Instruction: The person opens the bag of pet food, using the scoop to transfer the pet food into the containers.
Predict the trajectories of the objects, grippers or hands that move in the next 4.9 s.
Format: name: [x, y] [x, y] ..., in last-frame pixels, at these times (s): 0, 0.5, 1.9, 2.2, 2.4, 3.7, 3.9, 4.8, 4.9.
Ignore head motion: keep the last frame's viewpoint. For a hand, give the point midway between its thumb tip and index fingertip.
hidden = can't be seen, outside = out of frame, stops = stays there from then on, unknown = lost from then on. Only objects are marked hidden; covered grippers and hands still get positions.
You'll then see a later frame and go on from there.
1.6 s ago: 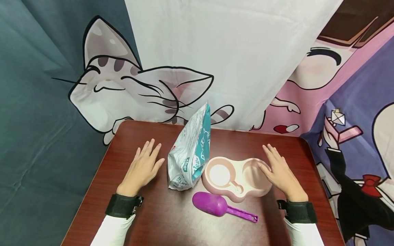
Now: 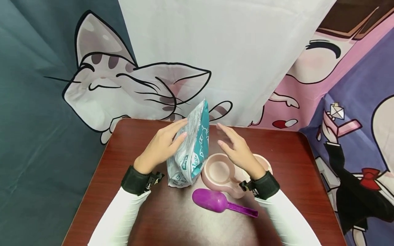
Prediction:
left hand: [183, 128] [194, 117] [194, 113] [194, 113] [194, 114] [194, 121] stops
right hand: [213, 133] [202, 123] [197, 120] [196, 120] [195, 120] [199, 120] stops

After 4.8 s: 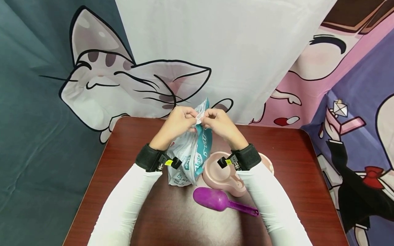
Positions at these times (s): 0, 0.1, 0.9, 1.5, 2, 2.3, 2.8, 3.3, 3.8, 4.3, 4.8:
left hand: [194, 119] [194, 119] [195, 120] [193, 119] [190, 117] [193, 118] [195, 122] [188, 120] [182, 115] [187, 123] [179, 115]
right hand: [198, 121] [199, 122] [198, 119] [205, 118] [209, 118] [206, 115] [199, 117] [207, 121] [214, 118] [206, 128] [208, 137]

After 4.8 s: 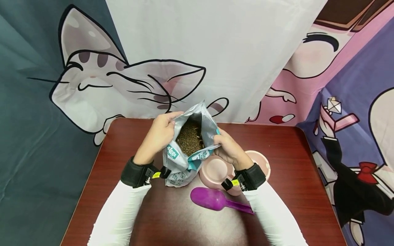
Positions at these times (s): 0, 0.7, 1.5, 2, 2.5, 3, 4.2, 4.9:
teal and white pet food bag: [189, 146] [164, 142] stops
left hand: [174, 115] [153, 109] [158, 119] [158, 119] [161, 121] [160, 122] [156, 120] [156, 121]
right hand: [203, 137] [177, 145] [175, 147] [183, 151] [184, 154] [201, 153] [230, 200] [227, 204]

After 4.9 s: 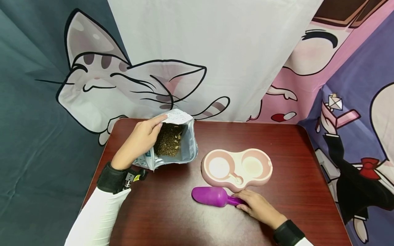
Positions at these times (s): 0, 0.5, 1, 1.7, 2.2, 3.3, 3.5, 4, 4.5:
purple plastic scoop: [221, 198] [219, 196] [218, 195] [217, 193] [222, 178] [218, 149] [212, 147] [200, 144] [192, 144]
right hand: [229, 201] [227, 200] [224, 198] [223, 200] [228, 186] [226, 159] [221, 155] [210, 149] [204, 147]

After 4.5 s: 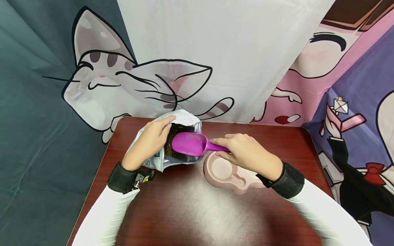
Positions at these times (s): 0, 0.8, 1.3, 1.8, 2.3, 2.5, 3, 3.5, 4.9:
purple plastic scoop: [199, 145] [192, 147] [186, 147] [183, 146] [182, 147] [182, 147] [180, 146] [179, 145] [191, 147]
right hand: [209, 148] [196, 153] [190, 151] [184, 150] [183, 151] [181, 151] [177, 148] [178, 149] [201, 157]

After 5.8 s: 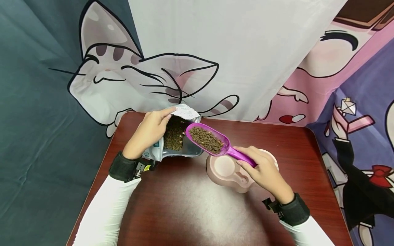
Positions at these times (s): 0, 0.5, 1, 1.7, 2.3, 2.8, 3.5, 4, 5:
purple plastic scoop: [219, 146] [245, 150] [254, 158] [251, 161] [251, 157] [249, 153] [234, 144] [209, 144] [193, 142]
right hand: [231, 156] [257, 160] [265, 164] [260, 165] [259, 160] [256, 157] [248, 151] [222, 149] [195, 145]

